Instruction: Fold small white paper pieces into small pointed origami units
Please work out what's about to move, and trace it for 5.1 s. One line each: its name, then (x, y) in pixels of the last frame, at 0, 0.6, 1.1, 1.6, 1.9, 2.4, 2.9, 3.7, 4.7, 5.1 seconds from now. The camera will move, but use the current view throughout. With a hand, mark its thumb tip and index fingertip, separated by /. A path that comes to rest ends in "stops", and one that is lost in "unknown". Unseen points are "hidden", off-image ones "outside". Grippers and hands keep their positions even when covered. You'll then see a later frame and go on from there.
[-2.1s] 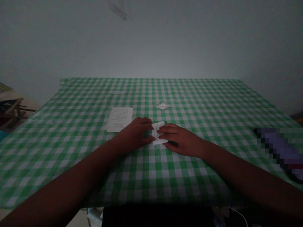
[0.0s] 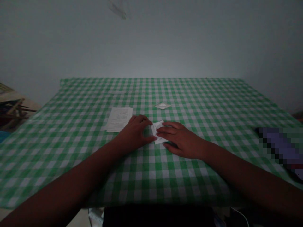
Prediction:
left hand: (156, 139)/(154, 126) (152, 136)/(153, 128) (149, 135)/(152, 131) (149, 136)/(152, 130) (149, 136)/(153, 127) (152, 138)/(153, 129) (152, 141)/(153, 128) stops
right hand: (166, 146)/(156, 136) (166, 146)/(156, 141) (166, 146)/(156, 141) (166, 146)/(156, 139) (165, 146)/(155, 138) (165, 146)/(155, 142) (164, 145)/(157, 142) (163, 146)/(157, 143) stops

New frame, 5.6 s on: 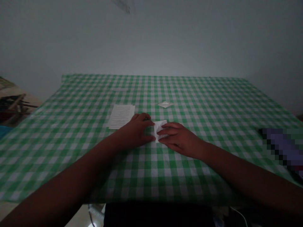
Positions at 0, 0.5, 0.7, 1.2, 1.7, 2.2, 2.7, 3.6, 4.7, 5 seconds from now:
left hand: (153, 139)/(155, 126) (156, 135)/(155, 126) (155, 134)/(154, 122) (155, 134)/(155, 127) (156, 137)/(157, 130) (156, 138)/(157, 129) (156, 137)/(157, 128) (160, 140)/(157, 128) stops
right hand: (164, 145)/(159, 143) (164, 145)/(158, 143) (165, 145)/(158, 143) (165, 145)/(158, 142) (165, 140)/(157, 140) (167, 133)/(162, 132) (167, 129)/(162, 129) (171, 140)/(170, 140) (170, 126)/(165, 121) (172, 125)/(168, 124)

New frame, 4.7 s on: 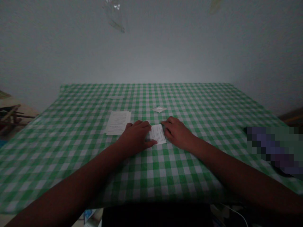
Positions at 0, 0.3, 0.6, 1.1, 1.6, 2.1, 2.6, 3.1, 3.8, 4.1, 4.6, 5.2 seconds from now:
small folded white printed paper: (157, 134) (158, 134) (158, 135) (158, 135) (158, 137) (158, 138) (159, 137) (158, 138) (158, 137) (158, 137) (158, 139) (159, 143)
left hand: (156, 143)/(153, 131) (155, 143)/(152, 132) (156, 143)/(153, 132) (155, 143)/(153, 132) (156, 145)/(155, 133) (156, 146)/(158, 134) (156, 146)/(158, 134) (156, 146)/(158, 134) (155, 146)/(157, 134) (156, 146)/(163, 136) (156, 146)/(164, 136) (157, 153)/(166, 143)
right hand: (165, 130)/(160, 125) (167, 129)/(162, 128) (169, 129)/(163, 126) (170, 131)/(165, 131) (164, 143)/(164, 143) (166, 142)/(169, 141) (166, 142)/(168, 141) (167, 127)/(169, 128) (168, 127)/(168, 126) (167, 133)/(166, 133) (166, 141)/(165, 142) (169, 143)/(168, 141)

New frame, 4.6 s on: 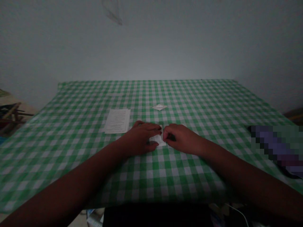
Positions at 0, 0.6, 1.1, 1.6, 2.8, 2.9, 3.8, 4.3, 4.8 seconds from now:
small folded white printed paper: (158, 137) (159, 142) (159, 142) (157, 139) (156, 139) (155, 138) (157, 131) (157, 137) (157, 128)
left hand: (156, 145)/(164, 135) (156, 152)/(166, 141) (156, 152)/(163, 144) (149, 144)/(159, 141) (160, 147)/(161, 137) (158, 142)/(159, 138) (144, 130)/(144, 131) (154, 136)/(155, 137) (146, 129)/(146, 128)
right hand: (167, 140)/(165, 141) (169, 141)/(168, 140) (169, 131)/(170, 130) (165, 145)/(163, 137) (163, 135)/(162, 135) (163, 135)/(164, 136) (166, 133)/(164, 134) (160, 138)/(158, 137) (165, 132)/(162, 130)

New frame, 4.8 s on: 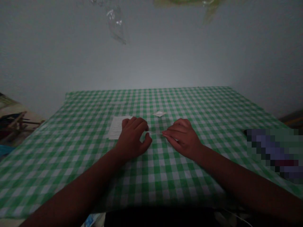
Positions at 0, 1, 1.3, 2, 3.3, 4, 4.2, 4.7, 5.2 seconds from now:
small folded white printed paper: (158, 133) (162, 139) (162, 133) (162, 137) (163, 137) (162, 143) (161, 143) stops
left hand: (148, 134)/(148, 133) (160, 139)/(158, 141) (156, 136)/(155, 137) (159, 138)/(157, 140) (158, 141)/(158, 142) (150, 145)/(160, 146) (148, 144)/(158, 146) (157, 157)/(158, 145) (158, 155)/(159, 145)
right hand: (166, 136)/(163, 135) (164, 138)/(165, 139) (173, 128)/(173, 129) (167, 135)/(166, 136) (175, 127)/(175, 128) (174, 134)/(170, 134) (171, 139)/(164, 136) (166, 156)/(161, 143) (164, 153)/(162, 146)

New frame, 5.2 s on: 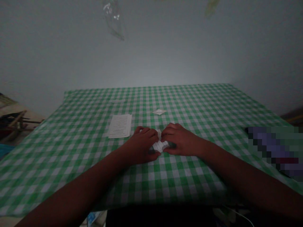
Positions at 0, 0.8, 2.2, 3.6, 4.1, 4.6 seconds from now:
small folded white printed paper: (160, 141) (159, 139) (161, 139) (159, 133) stops
left hand: (158, 154)/(159, 144) (160, 150)/(159, 145) (160, 152)/(157, 143) (148, 134)/(153, 131) (147, 139)/(156, 137) (146, 140)/(156, 138)
right hand: (164, 151)/(162, 144) (163, 145)/(162, 143) (169, 142)/(173, 144) (168, 142)/(157, 138) (167, 145)/(155, 140) (167, 147)/(155, 141)

